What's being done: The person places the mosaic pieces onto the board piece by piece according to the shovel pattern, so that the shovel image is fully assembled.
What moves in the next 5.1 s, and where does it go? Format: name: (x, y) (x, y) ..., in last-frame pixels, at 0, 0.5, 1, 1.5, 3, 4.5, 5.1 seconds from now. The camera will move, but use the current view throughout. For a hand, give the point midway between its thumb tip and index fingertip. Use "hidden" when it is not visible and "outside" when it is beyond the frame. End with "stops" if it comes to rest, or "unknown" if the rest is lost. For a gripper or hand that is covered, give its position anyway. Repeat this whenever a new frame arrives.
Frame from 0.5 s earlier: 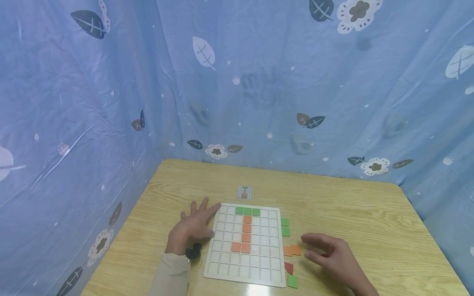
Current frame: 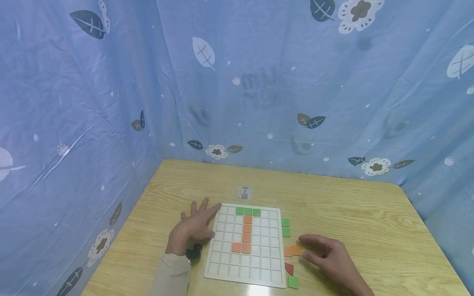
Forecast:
orange square tile: (295, 251) (295, 251) (296, 250) (296, 251) (279, 237) (256, 249) (255, 249)
right hand: (302, 248) (300, 250) (300, 252) (299, 252) (283, 238) (259, 251) (259, 251)

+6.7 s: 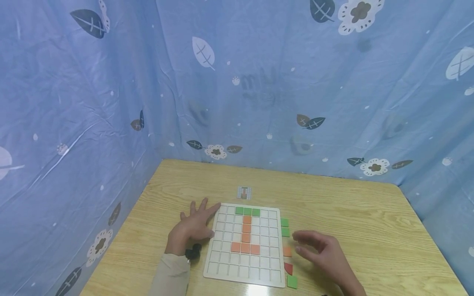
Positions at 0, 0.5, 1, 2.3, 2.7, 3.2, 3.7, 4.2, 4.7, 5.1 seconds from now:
orange square tile: (287, 252) (287, 252) (288, 251) (294, 246) (291, 244) (282, 242) (273, 243) (267, 243) (254, 254) (250, 259)
right hand: (296, 244) (291, 250) (290, 253) (298, 248) (294, 246) (286, 244) (277, 245) (271, 246) (259, 256) (252, 262)

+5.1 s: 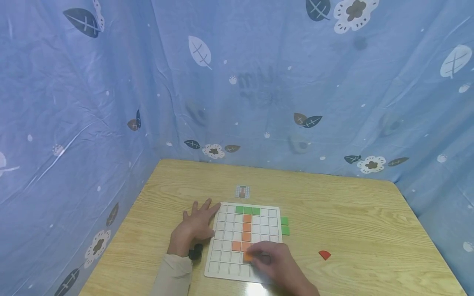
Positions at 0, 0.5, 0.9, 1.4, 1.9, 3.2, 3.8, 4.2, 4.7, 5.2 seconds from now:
right hand: (251, 261) (248, 263) (247, 263) (248, 261) (268, 229) (288, 218) stops

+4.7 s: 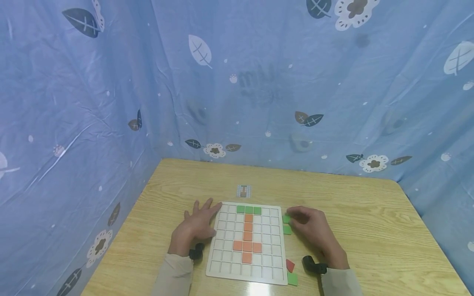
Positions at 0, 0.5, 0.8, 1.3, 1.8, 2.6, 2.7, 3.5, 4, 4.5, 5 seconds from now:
green square tile: (287, 219) (286, 219) (286, 218) (286, 216) (287, 218) (281, 232) (278, 234) (258, 245) (247, 249) (239, 255) (237, 256)
right hand: (291, 218) (291, 219) (291, 218) (291, 217) (291, 218) (285, 234) (282, 236) (262, 246) (250, 252) (240, 258) (239, 260)

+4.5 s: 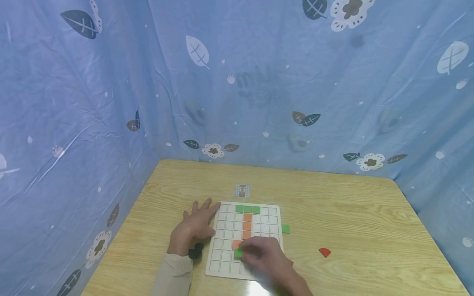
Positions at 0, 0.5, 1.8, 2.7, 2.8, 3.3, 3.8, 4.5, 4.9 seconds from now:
right hand: (239, 257) (238, 259) (241, 253) (283, 212) (286, 211) (293, 212) (293, 218) (289, 227) (288, 229)

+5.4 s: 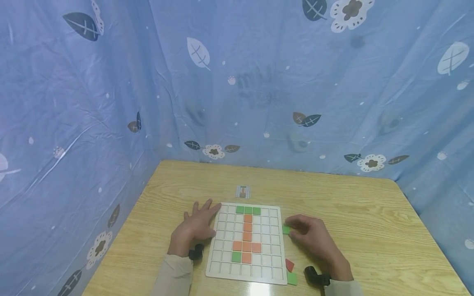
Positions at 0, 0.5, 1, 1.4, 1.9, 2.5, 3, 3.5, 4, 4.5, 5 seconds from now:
green square tile: (287, 230) (286, 230) (289, 231) (289, 235) (277, 246) (262, 256) (258, 258) stops
right hand: (289, 230) (289, 230) (293, 232) (293, 236) (281, 247) (266, 258) (262, 262) (259, 263) (258, 263) (259, 262) (279, 244)

